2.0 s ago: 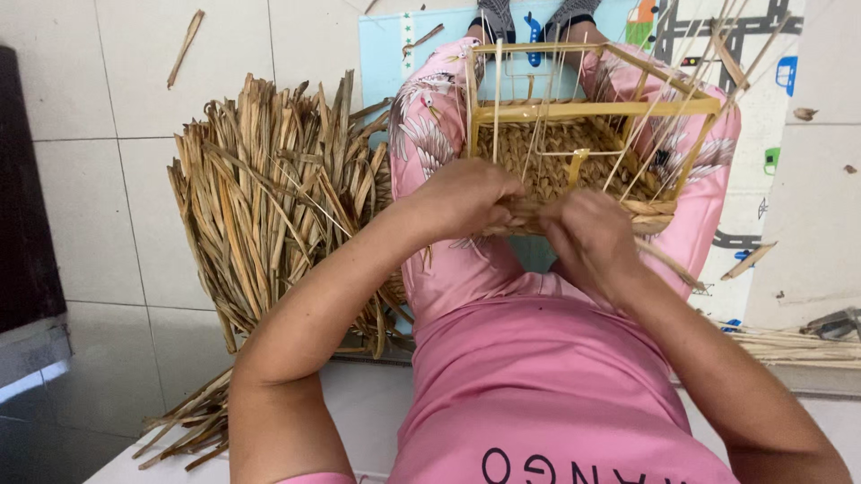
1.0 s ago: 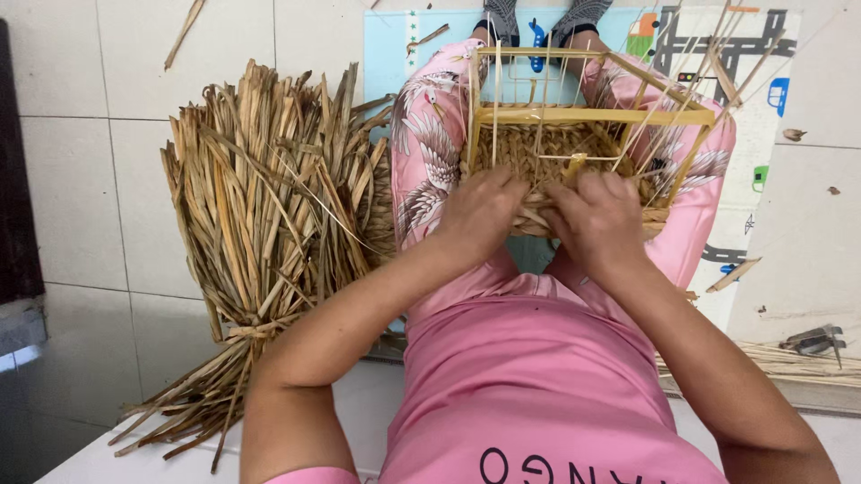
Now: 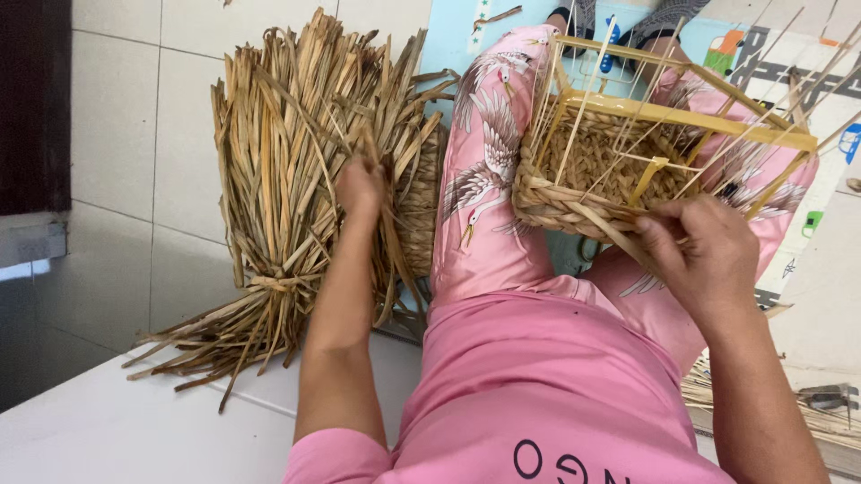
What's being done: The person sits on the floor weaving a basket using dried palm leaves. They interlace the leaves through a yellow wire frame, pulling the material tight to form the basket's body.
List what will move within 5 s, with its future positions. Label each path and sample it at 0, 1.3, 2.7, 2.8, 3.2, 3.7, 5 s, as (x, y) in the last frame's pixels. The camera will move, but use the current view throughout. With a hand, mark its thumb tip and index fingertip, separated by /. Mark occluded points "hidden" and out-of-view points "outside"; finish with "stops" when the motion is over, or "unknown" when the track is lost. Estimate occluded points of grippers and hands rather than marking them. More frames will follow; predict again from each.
woven basket with yellow wire frame: (639, 161) (669, 164) (670, 162) (662, 163) (657, 163) (669, 160) (662, 160)
wide dried palm leaf strip: (366, 151) hidden (765, 270) (741, 267) (729, 265) (745, 268) (721, 290)
left hand: (377, 163)/(371, 161) (558, 187)/(561, 173) (605, 202)/(607, 195) (594, 205)/(597, 198) (584, 204)/(584, 201) (601, 200)/(595, 194) (597, 196)/(599, 192)
right hand: (643, 222)/(663, 223) (778, 205)/(779, 188) (615, 255)/(635, 245) (612, 252)/(621, 242) (602, 278)/(606, 259) (624, 240)/(625, 235) (636, 254)/(630, 227)

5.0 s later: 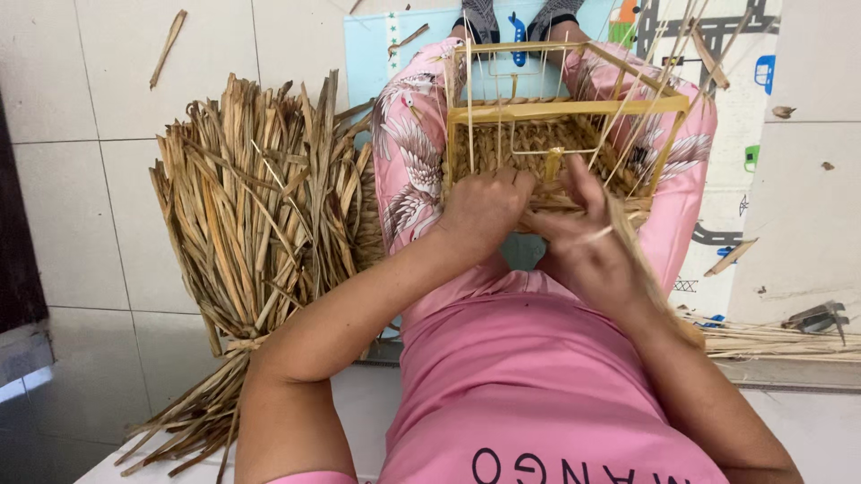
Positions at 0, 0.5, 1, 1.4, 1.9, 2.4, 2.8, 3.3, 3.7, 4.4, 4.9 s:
wide dried palm leaf strip: (639, 255) (592, 268) (594, 266) (621, 208) (668, 155) (681, 141) (507, 113) (594, 59) (614, 85) (587, 118) (594, 122)
left hand: (514, 193)/(515, 189) (511, 194)/(511, 196) (515, 190)/(521, 185) (524, 186)/(527, 181) (536, 196)/(531, 192) (532, 196)/(535, 193) (518, 198)/(512, 184) (522, 200)/(537, 191) (525, 192)/(540, 184) (522, 193)/(529, 174) (525, 197)/(514, 146)
right hand: (551, 242)/(537, 219) (577, 200)/(575, 194) (593, 208)/(596, 194) (535, 238)/(542, 220) (560, 208)/(567, 198) (591, 183)/(590, 176) (525, 173)/(539, 168) (555, 177)/(556, 167) (556, 180)/(557, 170) (551, 190)/(567, 180) (585, 202)/(601, 173)

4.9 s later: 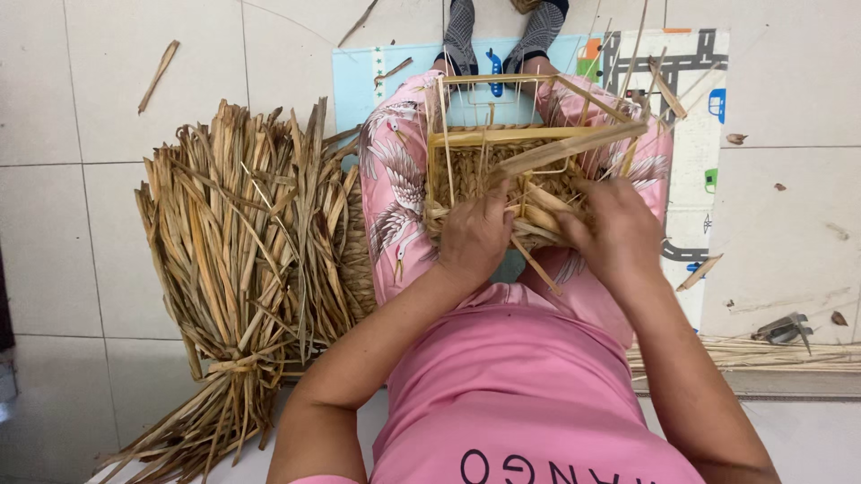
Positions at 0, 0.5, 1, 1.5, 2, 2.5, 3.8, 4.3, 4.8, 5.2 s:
wide dried palm leaf strip: (572, 145) (575, 230) (615, 228) (634, 225) (649, 229) (665, 215) (588, 314) (580, 305) (581, 304) (587, 225)
left hand: (511, 215)/(499, 167) (509, 213)/(485, 158) (515, 211)/(510, 202) (494, 207)/(491, 194) (546, 199)/(542, 203) (543, 197)/(546, 195) (532, 226)/(531, 220) (536, 215)/(542, 207) (548, 206)/(543, 192) (559, 240)/(555, 216)
right hand: (566, 218)/(580, 192) (621, 241)/(633, 232) (704, 229)/(710, 217) (773, 202)/(765, 200) (780, 201)/(754, 207) (587, 274)/(603, 250) (561, 201)/(565, 202) (581, 228)/(590, 197) (569, 231)/(581, 229) (603, 233)/(607, 224)

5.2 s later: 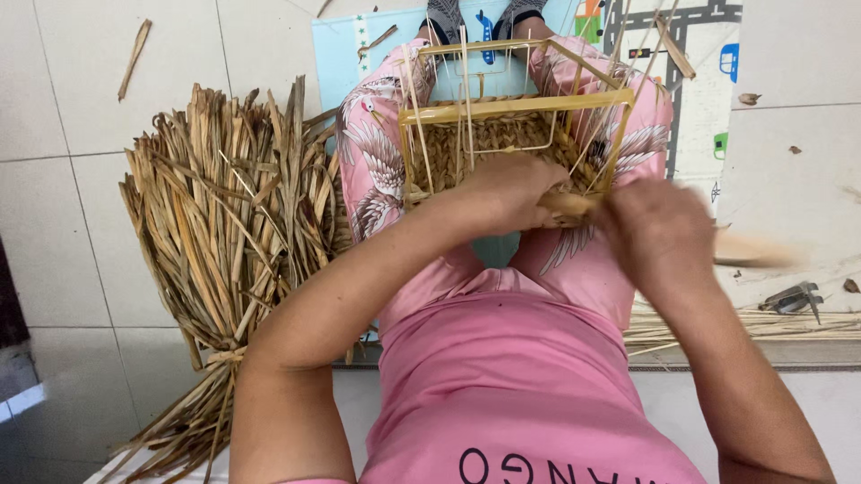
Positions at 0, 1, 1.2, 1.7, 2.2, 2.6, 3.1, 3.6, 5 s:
wide dried palm leaf strip: (585, 206) (637, 185) (728, 217) (683, 220) (723, 225) (655, 188) (675, 172) (615, 220) (615, 76)
left hand: (556, 223)/(551, 197) (557, 195)/(559, 193) (564, 183)/(556, 186) (564, 220)/(560, 217) (569, 196)/(569, 196) (574, 202)/(578, 192) (585, 198)/(581, 182) (584, 196)/(579, 187) (588, 213)/(580, 176)
right hand: (602, 214)/(606, 205) (618, 209)/(637, 172) (607, 203)/(625, 204) (580, 234)/(590, 223) (603, 201)/(613, 191) (604, 200)/(602, 166) (659, 193)/(639, 174) (625, 198)/(644, 202) (615, 133)/(621, 131)

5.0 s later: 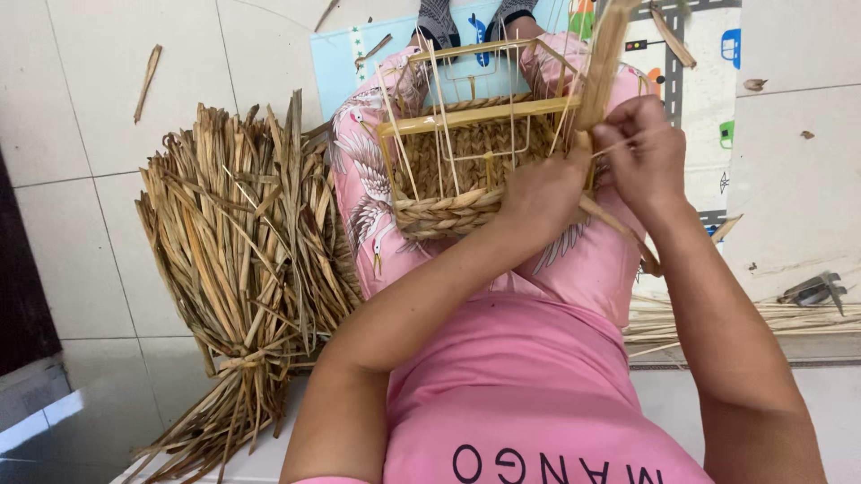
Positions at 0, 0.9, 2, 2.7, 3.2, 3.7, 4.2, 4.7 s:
woven basket with yellow wire frame: (487, 148) (494, 143) (490, 141) (486, 141) (476, 148) (540, 161) (534, 143) (549, 139)
wide dried palm leaf strip: (601, 67) (602, 71) (649, 180) (740, 167) (618, 196) (590, 260) (537, 244) (506, 254)
left hand: (583, 207)/(573, 170) (584, 198)/(577, 182) (580, 191)/(576, 178) (611, 166)/(623, 154) (571, 211)/(572, 197) (472, 258)/(452, 248) (402, 183)/(401, 176) (422, 184)/(420, 178)
right hand: (606, 125)/(612, 122) (620, 173)/(626, 174) (718, 160)/(723, 142) (847, 178)/(805, 173) (642, 189)/(635, 179) (744, 91)/(697, 102) (653, 153)/(679, 116) (439, 178)/(429, 146)

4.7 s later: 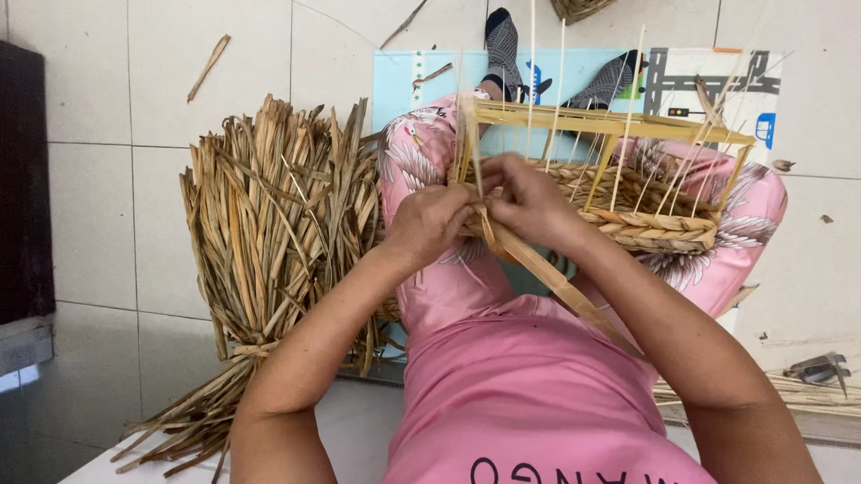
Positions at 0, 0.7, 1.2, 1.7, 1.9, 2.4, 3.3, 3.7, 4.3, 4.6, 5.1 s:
woven basket with yellow wire frame: (592, 186) (591, 183) (587, 182) (584, 179) (575, 178) (581, 189) (585, 187) (585, 187) (594, 181) stops
wide dried palm leaf strip: (558, 285) (540, 289) (542, 285) (518, 282) (518, 282) (518, 282) (518, 282) (518, 282) (546, 289) (548, 292) (534, 307)
long brownish dried palm leaf strip: hidden hidden hidden hidden hidden (322, 200) (514, 202) (598, 210) (682, 251) stops
left hand: (473, 207)/(472, 200) (469, 216)/(479, 204) (483, 199)/(489, 187) (377, 143)/(390, 117) (293, 184)/(299, 181) (340, 237)/(333, 236) (397, 188)/(396, 175) (491, 213)/(488, 200) (480, 193)/(476, 180) (480, 208)/(473, 196) (478, 230)/(479, 228)
right hand: (488, 204)/(482, 173) (576, 210)/(585, 178) (605, 247)/(609, 229) (544, 290)/(543, 247) (547, 284)/(542, 241) (523, 275)/(519, 240) (695, 235)/(699, 213) unknown

